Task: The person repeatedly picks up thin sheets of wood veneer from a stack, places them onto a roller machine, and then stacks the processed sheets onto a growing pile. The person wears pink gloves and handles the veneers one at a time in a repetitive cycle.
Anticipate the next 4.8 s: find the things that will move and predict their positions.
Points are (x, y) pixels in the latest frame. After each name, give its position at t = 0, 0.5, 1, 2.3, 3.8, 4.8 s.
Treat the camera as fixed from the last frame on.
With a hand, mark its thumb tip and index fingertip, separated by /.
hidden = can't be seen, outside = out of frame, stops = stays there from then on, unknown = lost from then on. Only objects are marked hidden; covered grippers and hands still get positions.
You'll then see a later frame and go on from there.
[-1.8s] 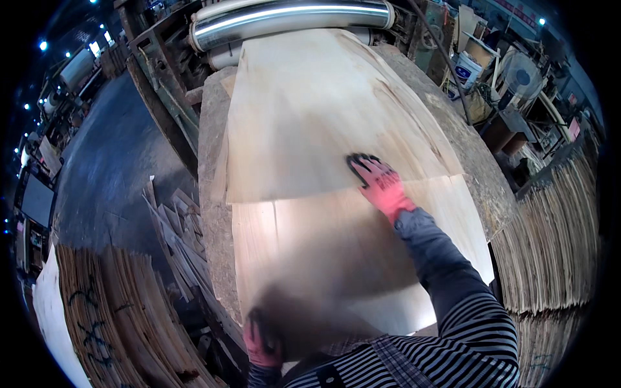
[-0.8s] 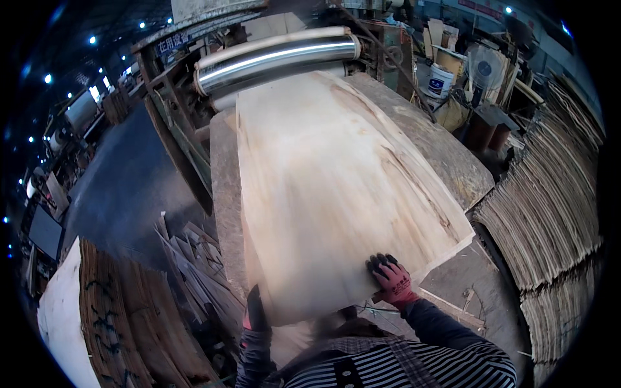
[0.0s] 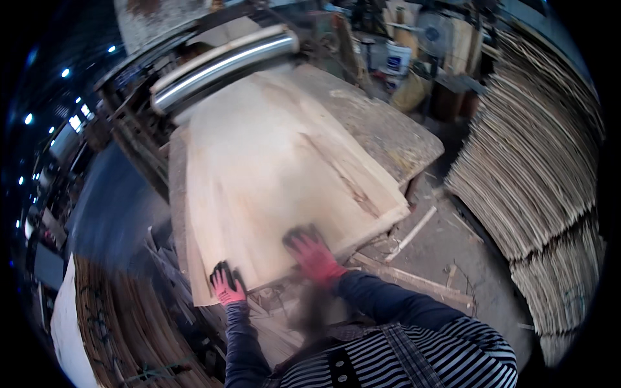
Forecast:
left hand: (237, 281)/(222, 269) (230, 273)/(224, 268) (228, 276)/(222, 270) (366, 243)/(365, 233) (237, 281)/(223, 269) (218, 281)/(205, 275)
right hand: (292, 272)/(288, 245) (339, 260)/(346, 232) (340, 263)/(344, 237) (412, 276)/(423, 262) (339, 271)/(344, 243) (317, 261)/(313, 240)

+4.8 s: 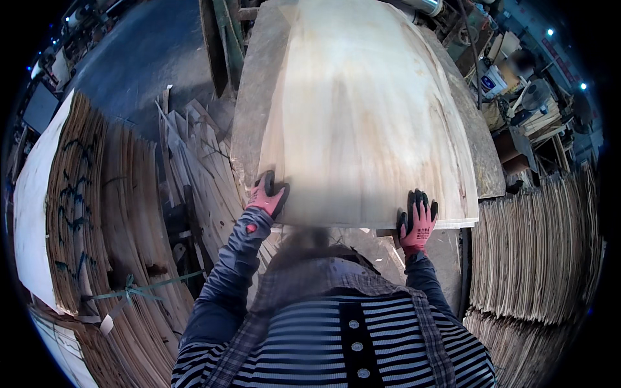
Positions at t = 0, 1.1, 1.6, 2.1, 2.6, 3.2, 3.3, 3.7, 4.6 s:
pale veneer sheet with brown streak: (364, 102) (383, 110) (385, 112) (384, 100) (379, 80) (374, 53) (375, 50) (373, 60) (379, 56)
left hand: (284, 190)/(264, 174) (271, 176)/(275, 161) (295, 168)/(291, 149) (284, 138)/(289, 123) (281, 193)/(260, 171) (282, 183)/(266, 164) (281, 183)/(265, 167) (284, 180)/(267, 168) (278, 181)/(264, 168)
right hand: (404, 224)/(415, 204) (395, 224)/(408, 203) (397, 226)/(417, 198) (400, 217)/(408, 187) (403, 174)/(409, 150) (404, 141)/(409, 117) (395, 134)/(400, 112) (377, 144)/(381, 120) (376, 142)/(379, 119)

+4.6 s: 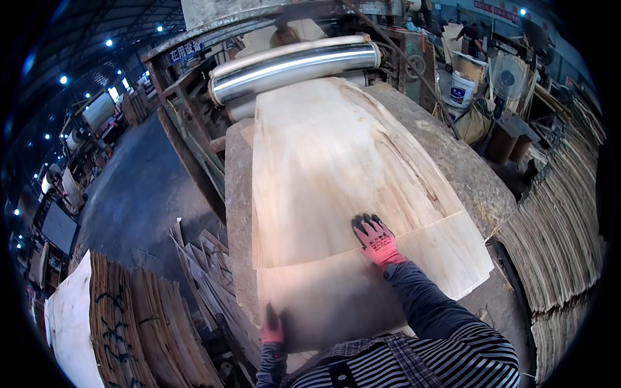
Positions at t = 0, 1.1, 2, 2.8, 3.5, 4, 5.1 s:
pale veneer sheet with brown streak: (335, 160) (307, 161) (323, 126) (294, 129) (233, 170) hidden hidden
knotted veneer sheet: hidden hidden (333, 241) (333, 241) (372, 206) (331, 206) hidden
left hand: (282, 314)/(269, 304) (283, 318)/(271, 310) (278, 323)/(264, 316) (284, 322)/(268, 309) (361, 323)/(365, 309) (273, 336)/(263, 323) (289, 336)/(264, 323)
right hand: (361, 249)/(356, 227) (375, 262)/(363, 242) (344, 189)/(341, 172) (289, 183)/(285, 168) (442, 325)/(446, 297) (381, 319)/(382, 290) (351, 265)/(343, 239)

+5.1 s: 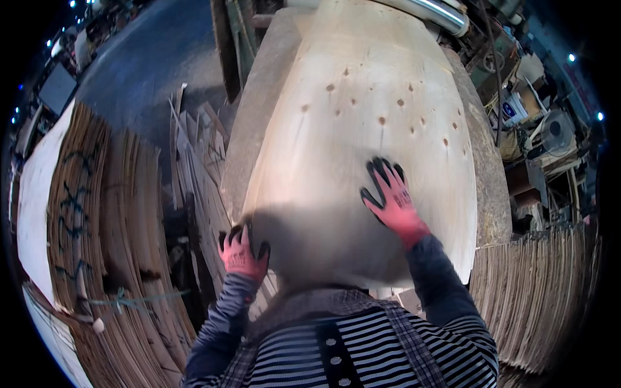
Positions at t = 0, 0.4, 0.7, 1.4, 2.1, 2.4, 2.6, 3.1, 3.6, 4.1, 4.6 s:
knotted veneer sheet: (369, 136) (384, 162) (368, 155) (392, 53) hidden hidden hidden hidden hidden hidden hidden
knotted veneer sheet: hidden (270, 189) (270, 189) (270, 189) (352, 161) (336, 176) (334, 170) (345, 182) (380, 164) (484, 144) (407, 148)
left hand: (267, 246)/(246, 221) (312, 275)/(311, 242) (242, 241)/(237, 223) (239, 242)/(235, 236) (271, 253)/(273, 226) (292, 255)/(274, 215) (307, 257)/(287, 212) (339, 278)/(319, 224) (344, 272)/(329, 224) (281, 260)/(273, 219) (309, 231)/(305, 207)
right hand: (369, 197)/(377, 166) (383, 300)/(403, 280) (398, 314)/(413, 294) (375, 114)/(382, 93) (360, 294)/(383, 261) (358, 289)/(381, 258) (350, 291)/(374, 256) (361, 296)/(379, 250) (434, 273)/(442, 259) (574, 226)/(572, 213) (391, 279)/(405, 261)

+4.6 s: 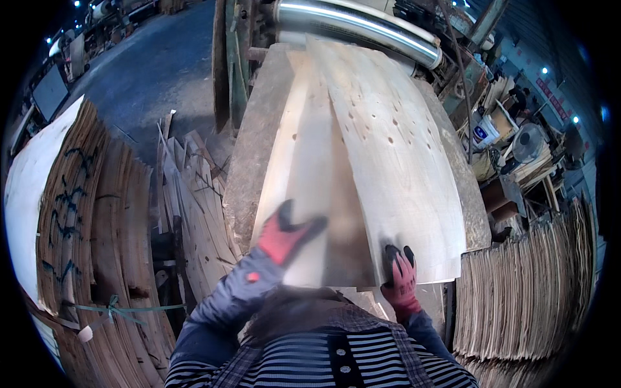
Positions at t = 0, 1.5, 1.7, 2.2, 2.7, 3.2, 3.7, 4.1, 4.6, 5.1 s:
knotted veneer sheet: (393, 150) (365, 77) (378, 65) (366, 45) hidden hidden hidden hidden hidden hidden
knotted veneer sheet: (325, 175) (325, 175) (325, 175) (325, 175) (371, 163) (367, 148) (375, 120) (383, 114) (366, 90) (368, 86)
left hand: (320, 222)/(313, 206) (293, 101)/(278, 93) (295, 102)/(281, 81) (286, 262)/(261, 233) (306, 241)/(296, 214) (273, 220)/(270, 188) (425, 210)/(416, 179) (385, 185)/(366, 132) (256, 246)/(243, 223) (273, 208)/(265, 188)
right hand: (387, 277)/(399, 255) (345, 129)/(338, 111) (337, 102)/(340, 86) (372, 245)/(381, 219) (357, 292)/(376, 265) (401, 279)/(406, 254) (401, 239)/(403, 219) (422, 248)/(427, 227) (365, 154)/(367, 135) (362, 138)/(363, 123)

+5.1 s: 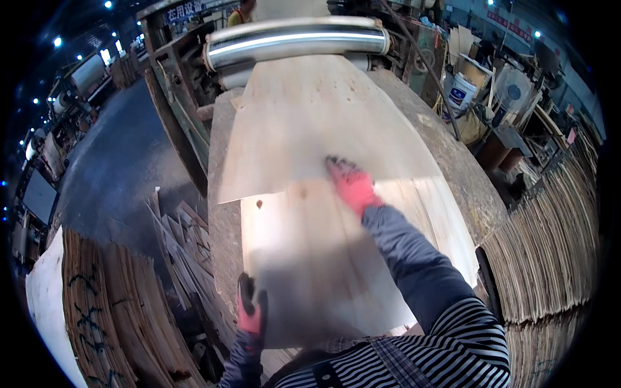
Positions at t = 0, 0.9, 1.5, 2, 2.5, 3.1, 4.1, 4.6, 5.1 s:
knotted veneer sheet: (320, 121) (308, 107) (283, 75) hidden hidden hidden hidden hidden hidden
pale veneer sheet with dark knots: (330, 247) (330, 247) (330, 247) (330, 247) (330, 224) (330, 213) (307, 93) (307, 93) hidden
left hand: (260, 292)/(247, 273) (246, 147)/(254, 151) (283, 333)/(253, 310) (268, 322)/(251, 298) (268, 301)/(248, 287) (216, 305)/(226, 294) (262, 327)/(245, 307) (257, 318)/(253, 299) (258, 321)/(257, 302)
right hand: (334, 182)/(329, 165) (391, 161)/(382, 140) (381, 276)/(386, 248) (393, 331)/(400, 308) (394, 334)/(400, 312) (420, 330)/(422, 311) (316, 189)/(315, 166) (381, 316)/(386, 288) (384, 331)/(384, 309)

